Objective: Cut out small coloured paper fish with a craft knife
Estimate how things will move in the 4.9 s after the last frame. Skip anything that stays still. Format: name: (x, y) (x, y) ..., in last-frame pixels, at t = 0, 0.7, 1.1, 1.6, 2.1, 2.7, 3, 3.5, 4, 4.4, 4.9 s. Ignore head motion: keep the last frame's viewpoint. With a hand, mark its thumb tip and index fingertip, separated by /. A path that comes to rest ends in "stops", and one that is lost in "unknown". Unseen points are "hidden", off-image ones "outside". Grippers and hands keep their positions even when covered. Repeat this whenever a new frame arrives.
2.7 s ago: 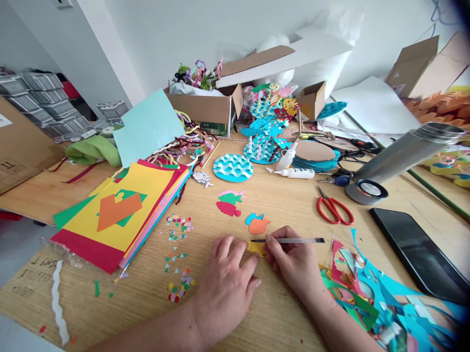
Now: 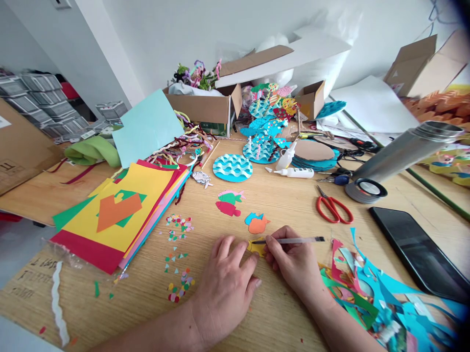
slim grey pen-like tool with black ends: (288, 241) (289, 240) (288, 241) (288, 240) (288, 240) (289, 241) (288, 240) (289, 241) (300, 260) (300, 243) (291, 239)
left hand: (258, 277)/(261, 259) (259, 278)/(261, 259) (259, 278)/(261, 260) (259, 278)/(261, 260) (258, 277)/(262, 260) (259, 277)/(261, 259) (259, 277)/(261, 260) (258, 277)/(262, 260) (256, 277)/(261, 261) (258, 282)/(258, 265) (267, 282)/(257, 266)
right hand: (264, 234)/(269, 245) (263, 237)/(271, 246) (263, 238)/(271, 246) (264, 234)/(269, 244) (264, 233)/(269, 243) (265, 234)/(270, 245) (264, 234)/(269, 245) (266, 233)/(270, 244) (274, 246)/(277, 257) (277, 236)/(279, 241) (269, 236)/(273, 239)

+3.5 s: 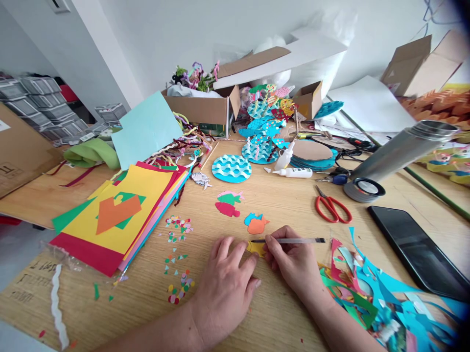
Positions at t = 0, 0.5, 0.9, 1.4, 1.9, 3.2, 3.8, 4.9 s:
slim grey pen-like tool with black ends: (288, 241) (299, 260) (299, 243) (290, 239) (283, 237) stops
left hand: (258, 277)/(261, 260) (256, 278)/(261, 261) (257, 282)/(258, 266) (267, 283)/(257, 266) (261, 277)/(258, 260) (257, 279)/(258, 256) stops
right hand: (265, 233)/(269, 244) (273, 246)/(276, 257) (276, 236)/(278, 241) (268, 236)/(272, 240) (265, 233)/(268, 239) (262, 233)/(267, 241) (263, 232)/(266, 240) (264, 237)/(269, 243)

